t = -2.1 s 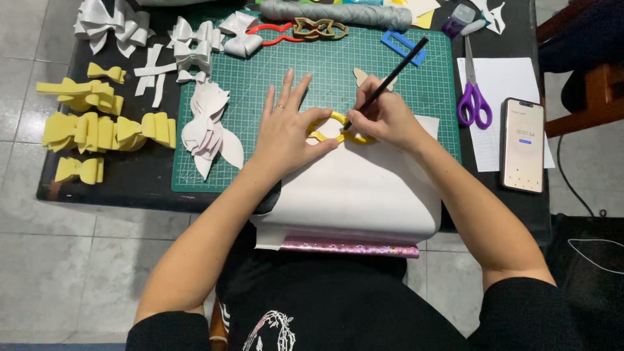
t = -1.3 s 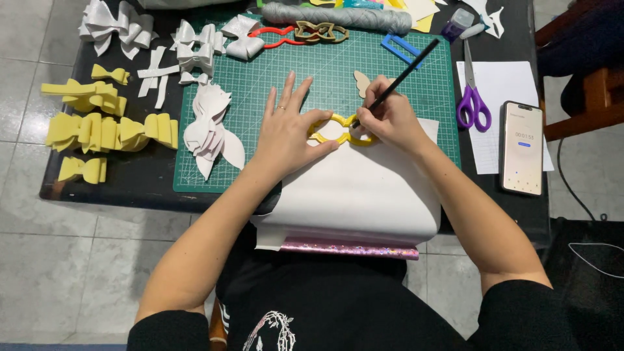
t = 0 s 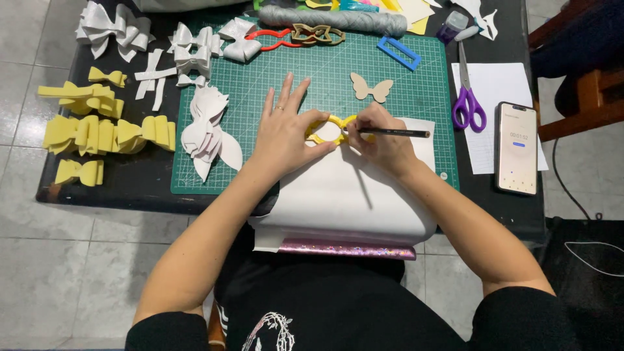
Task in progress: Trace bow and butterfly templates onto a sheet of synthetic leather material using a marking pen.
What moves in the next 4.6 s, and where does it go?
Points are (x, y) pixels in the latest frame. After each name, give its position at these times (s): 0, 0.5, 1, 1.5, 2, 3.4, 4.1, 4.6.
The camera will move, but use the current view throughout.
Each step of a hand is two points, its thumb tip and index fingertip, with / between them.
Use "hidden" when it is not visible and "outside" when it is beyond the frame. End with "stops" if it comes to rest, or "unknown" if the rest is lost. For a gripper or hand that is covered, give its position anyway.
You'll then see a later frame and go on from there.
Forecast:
black pencil: (386, 132) (395, 119) (399, 111) (417, 118) (421, 118) (404, 99) (413, 78) (393, 141)
left hand: (335, 147)/(329, 116) (336, 147)/(329, 117) (336, 148)/(328, 116) (335, 148)/(329, 117) (335, 148)/(329, 117) (334, 147)/(328, 117) (334, 149)/(328, 119) (339, 167)/(350, 139)
right hand: (350, 127)/(360, 127) (357, 119)/(368, 120) (362, 116)/(371, 116) (377, 116)/(388, 117) (383, 118)/(393, 120) (366, 125)/(377, 118) (380, 117)/(386, 109) (375, 141)/(376, 122)

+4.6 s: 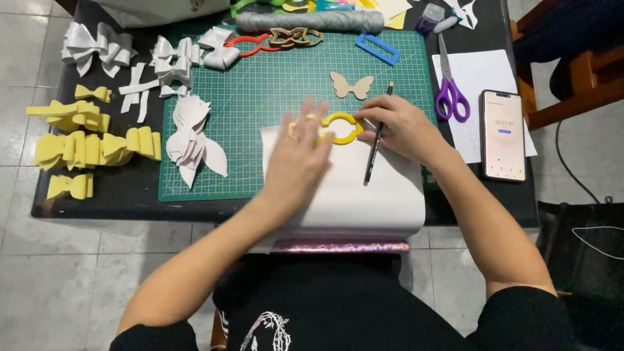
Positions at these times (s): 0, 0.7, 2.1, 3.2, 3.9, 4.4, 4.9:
black pencil: (378, 134) (447, 162) (440, 161) (440, 158) (442, 159) (494, 143) (433, 122)
yellow bow template: (327, 129) (392, 143) (388, 143) (388, 142) (387, 143) (388, 143) (382, 143)
left hand: (326, 164)/(333, 135) (352, 180)/(343, 146) (369, 155)/(363, 130) (380, 153)/(376, 127) stops
right hand: (360, 135)/(359, 116) (425, 152)/(428, 133) (418, 150)/(420, 133) (418, 151)/(419, 135) (418, 151)/(420, 135) (483, 121)/(441, 122) (385, 130)/(400, 127)

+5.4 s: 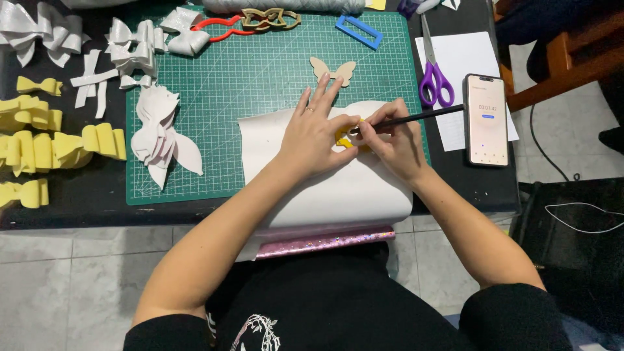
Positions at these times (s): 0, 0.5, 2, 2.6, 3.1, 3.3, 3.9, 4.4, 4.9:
black pencil: (408, 119) (403, 121) (418, 84) (408, 116) (414, 127) (418, 140) (431, 133) (441, 123) (453, 131)
right hand: (362, 123)/(377, 120) (359, 129)/(372, 125) (382, 113)/(392, 106) (363, 126)/(376, 121) (371, 123)/(384, 126) (377, 128)/(389, 134) (388, 127)/(401, 133) (396, 119)/(408, 122) (410, 125)/(423, 130)

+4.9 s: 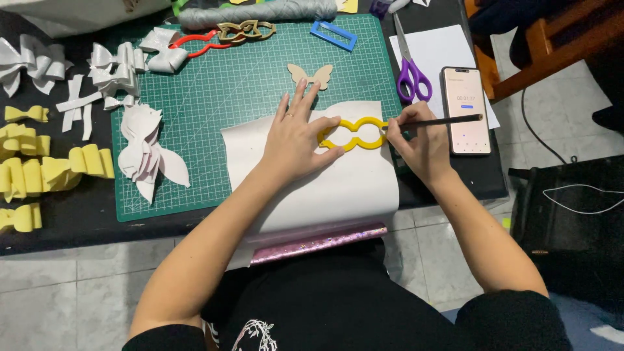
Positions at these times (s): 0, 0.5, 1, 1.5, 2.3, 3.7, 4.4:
black pencil: (431, 122) (429, 112) (418, 119) (421, 105) (418, 79) (409, 146) (362, 154)
yellow bow template: (354, 134) (353, 134) (352, 134) (353, 134) (352, 134) (350, 134) (300, 148)
left hand: (345, 151)/(339, 120) (345, 151)/(338, 120) (345, 149)/(339, 120) (345, 150)/(339, 120) (345, 150)/(339, 120) (307, 158)/(305, 119) (282, 174)/(268, 128)
right hand: (389, 120)/(402, 124) (393, 119)/(403, 122) (373, 125)/(386, 125) (375, 126)/(389, 121) (388, 111)/(394, 105) (382, 142)/(382, 123) (336, 151)/(337, 133)

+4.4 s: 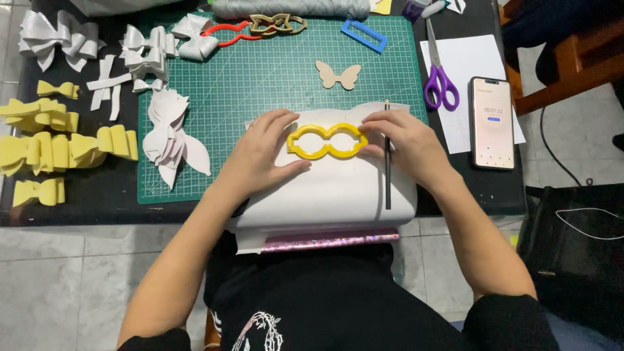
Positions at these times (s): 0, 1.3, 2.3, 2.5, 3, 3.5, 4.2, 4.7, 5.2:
black pencil: (387, 154) (375, 153) (375, 152) (375, 154) (374, 153) (377, 153) (343, 115) (336, 125) (332, 126)
yellow bow template: (327, 141) (315, 141) (315, 142) (315, 144) (315, 143) (314, 145) (303, 144) stops
left hand: (306, 166)/(298, 118) (307, 159)/(295, 126) (305, 162)/(295, 130) (306, 162)/(295, 130) (306, 162)/(295, 131) (308, 163)/(296, 131) (297, 160)/(295, 131) stops
right hand: (361, 148)/(364, 131) (345, 147)/(348, 129) (346, 149)/(349, 130) (345, 150)/(348, 131) (345, 150)/(348, 131) (349, 145)/(349, 133) (297, 129)/(312, 123) (291, 136)/(305, 132) (289, 140)/(302, 133)

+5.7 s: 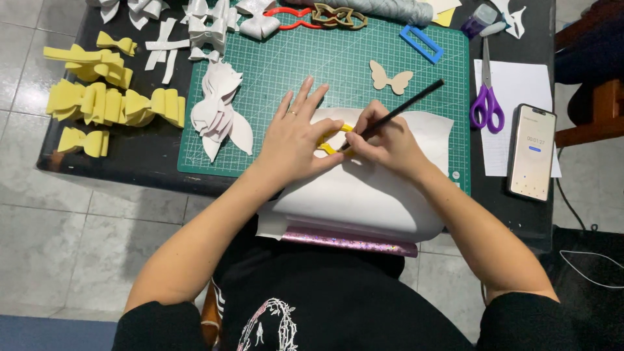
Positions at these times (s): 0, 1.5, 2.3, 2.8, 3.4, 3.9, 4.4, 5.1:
black pencil: (391, 115) (390, 125) (403, 161) (421, 136) (438, 145) (446, 144) (443, 141) (429, 130)
right hand: (347, 136)/(362, 130) (346, 131)/(359, 127) (365, 144)/(373, 149) (375, 134)/(389, 137) (392, 134)/(406, 141) (400, 135)/(414, 143) (395, 138)/(407, 142) (377, 141)/(394, 138)

